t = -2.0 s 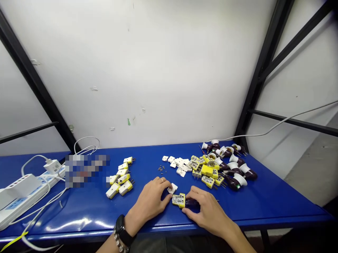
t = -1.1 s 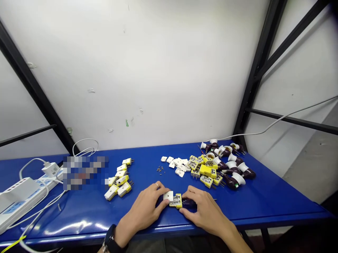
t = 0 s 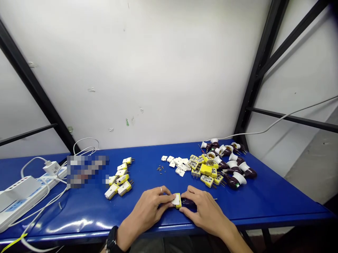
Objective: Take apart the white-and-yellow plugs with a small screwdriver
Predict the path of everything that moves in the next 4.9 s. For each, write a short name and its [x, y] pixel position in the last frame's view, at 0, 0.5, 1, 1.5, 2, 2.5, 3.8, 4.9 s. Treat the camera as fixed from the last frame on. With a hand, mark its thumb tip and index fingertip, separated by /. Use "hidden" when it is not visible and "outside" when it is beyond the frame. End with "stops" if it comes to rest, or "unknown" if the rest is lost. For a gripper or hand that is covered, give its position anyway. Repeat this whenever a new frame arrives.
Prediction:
small purple-handled screwdriver: [189, 202] [191, 202] [196, 196] [200, 186] [196, 184] [187, 181] [177, 180] [178, 183]
left hand: [172, 201]/[180, 198] [176, 203]/[181, 199] [160, 173]/[162, 175] [171, 178]/[173, 180] [173, 182]/[175, 180] [174, 196]/[179, 193] [173, 192]/[177, 196] [172, 194]/[177, 198]
right hand: [182, 207]/[180, 201] [182, 205]/[181, 202] [189, 191]/[185, 191] [209, 181]/[202, 182] [207, 181]/[201, 180] [187, 173]/[185, 180] [170, 181]/[170, 173] [173, 180]/[172, 184]

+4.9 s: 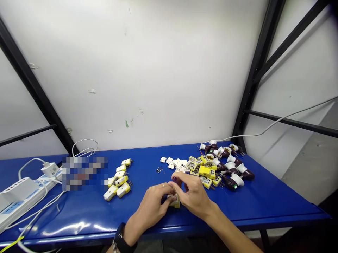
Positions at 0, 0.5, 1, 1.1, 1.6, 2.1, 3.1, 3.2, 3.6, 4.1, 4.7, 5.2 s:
small purple-handled screwdriver: [176, 184] [175, 182] [176, 182] [178, 182] [209, 175] [207, 173] [184, 185] [182, 186] [183, 194] [193, 201] [188, 202] [195, 196]
white-and-yellow plug: [175, 201] [175, 201] [175, 202] [175, 201] [137, 197] [127, 192] stops
white plug cover: [174, 199] [173, 200] [173, 200] [173, 199] [134, 198] [126, 192] stops
white-and-yellow plug: [207, 172] [207, 172] [207, 172] [207, 172] [206, 171] [204, 168] [176, 186] [174, 188] [174, 190] [180, 198] [175, 198] [172, 198]
white plug cover: hidden hidden hidden hidden hidden hidden [165, 194] [162, 194] [159, 195] [175, 198] [173, 197] [170, 197]
left hand: [171, 195]/[175, 200] [169, 192]/[174, 200] [169, 195]/[175, 199] [174, 203]/[178, 199] [138, 201]/[142, 193] [155, 196]/[161, 187] [164, 193]/[168, 191] [161, 191]/[166, 189] [160, 200]/[163, 192] [174, 202]/[178, 197] [172, 203]/[175, 199] [158, 171]/[160, 172]
right hand: [172, 181]/[171, 185] [170, 182]/[170, 182] [168, 181]/[169, 182] [173, 179]/[173, 178] [204, 174]/[204, 169] [203, 172]/[199, 162] [175, 184]/[176, 188] [174, 186]/[174, 188] [174, 195]/[176, 193] [185, 204]/[183, 202] [182, 204]/[177, 205] [187, 192]/[184, 189]

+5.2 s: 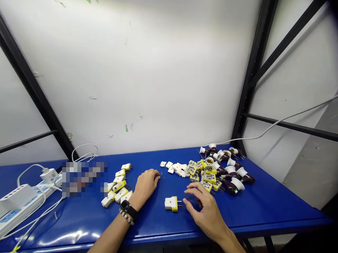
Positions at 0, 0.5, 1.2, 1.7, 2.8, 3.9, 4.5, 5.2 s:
small purple-handled screwdriver: [194, 201] [202, 199] [204, 195] [203, 185] [189, 187] [175, 188] [174, 180] [174, 185]
left hand: [157, 176]/[159, 177] [157, 176]/[160, 178] [156, 177]/[158, 178] [157, 175]/[158, 179] [169, 196]/[173, 195] [169, 198]/[175, 198] [169, 193]/[171, 202] [166, 196]/[172, 202]
right hand: [186, 197]/[184, 195] [193, 192]/[188, 187] [196, 189]/[191, 181] [200, 185]/[196, 183] [195, 177]/[189, 182] [167, 183]/[165, 188] [167, 176]/[169, 183] [164, 182]/[162, 178]

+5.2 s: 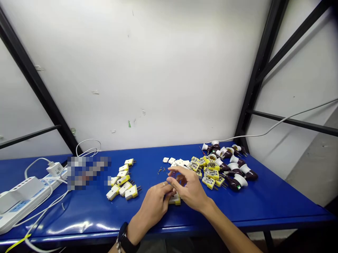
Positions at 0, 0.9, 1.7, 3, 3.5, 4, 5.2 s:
small purple-handled screwdriver: [178, 180] [177, 179] [176, 180] [211, 181] [202, 198] [194, 204] [188, 202]
white-and-yellow plug: [175, 200] [175, 199] [175, 199] [154, 195] [138, 187] stops
white plug cover: [174, 198] [173, 198] [173, 197] [153, 195] [144, 191] [135, 187] [135, 187]
white-and-yellow plug: [209, 182] [209, 182] [209, 182] [209, 179] [194, 192] [184, 195] [176, 199]
white plug cover: [165, 160] [165, 160] [165, 160] [165, 160] [165, 160] hidden [168, 193]
left hand: [169, 191]/[175, 196] [170, 190]/[175, 196] [169, 191]/[175, 195] [154, 197]/[153, 199] [143, 190]/[149, 181] unknown
right hand: [168, 177]/[166, 173] [170, 176]/[165, 171] [170, 179]/[169, 179] [205, 177]/[204, 175] [199, 196]/[196, 198] [190, 202]/[185, 203] [182, 206]/[177, 194]

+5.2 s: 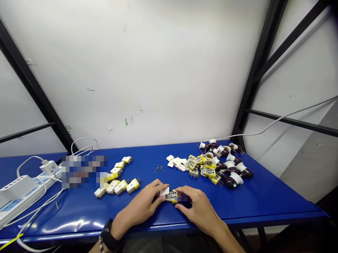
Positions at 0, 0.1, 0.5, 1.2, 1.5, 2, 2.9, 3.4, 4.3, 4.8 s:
small purple-handled screwdriver: [184, 200] [185, 200] [185, 199] [187, 192] [191, 191] [195, 178] [186, 178] [177, 179] stops
white plug cover: [164, 192] [165, 193] [170, 195] [171, 196] stops
left hand: [163, 197]/[172, 187] [165, 197]/[170, 187] [171, 199]/[172, 195] [154, 174]/[157, 170] [154, 171]/[154, 174] [169, 184]/[172, 187] [172, 194]/[177, 190] [170, 192]/[175, 191] [169, 191]/[176, 193] [168, 191]/[175, 195]
right hand: [178, 204]/[173, 192] [178, 204]/[174, 188] [178, 204]/[172, 195] [181, 193]/[178, 189] [184, 189]/[180, 187] [204, 172]/[198, 173] [187, 172]/[184, 175] [171, 177]/[171, 179] [170, 177]/[169, 178] [168, 177]/[165, 173]

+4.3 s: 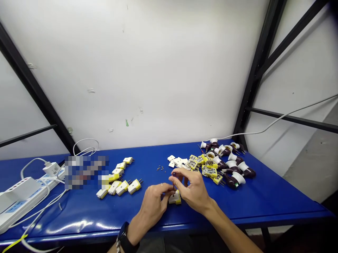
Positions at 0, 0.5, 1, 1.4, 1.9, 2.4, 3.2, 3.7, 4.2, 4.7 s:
small purple-handled screwdriver: [176, 179] [175, 180] [174, 179] [174, 180] [206, 159] [219, 175] [188, 201] stops
white-and-yellow plug: [176, 198] [176, 199] [176, 198] [176, 199] [171, 196] [123, 175] stops
white plug cover: [174, 197] [174, 198] [174, 196] [173, 197] [168, 195] [121, 175] [124, 174] stops
white-and-yellow plug: hidden hidden [193, 162] [193, 162] [193, 162] [194, 163] [175, 199] stops
white plug cover: hidden hidden hidden hidden hidden hidden [178, 161] [171, 195] [173, 196] [174, 197]
left hand: [170, 192]/[177, 193] [169, 192]/[176, 196] [169, 192]/[175, 198] [170, 193]/[175, 199] [167, 198]/[171, 194] [125, 174]/[124, 171] [177, 161]/[182, 159] [169, 201]/[173, 193] [172, 203]/[177, 197] [173, 205]/[180, 200]
right hand: [171, 178]/[170, 178] [169, 178]/[166, 173] [172, 176]/[168, 175] [171, 176]/[170, 178] [199, 158]/[196, 157] [194, 166]/[196, 163] [180, 205]/[174, 192] [179, 207]/[177, 180] stops

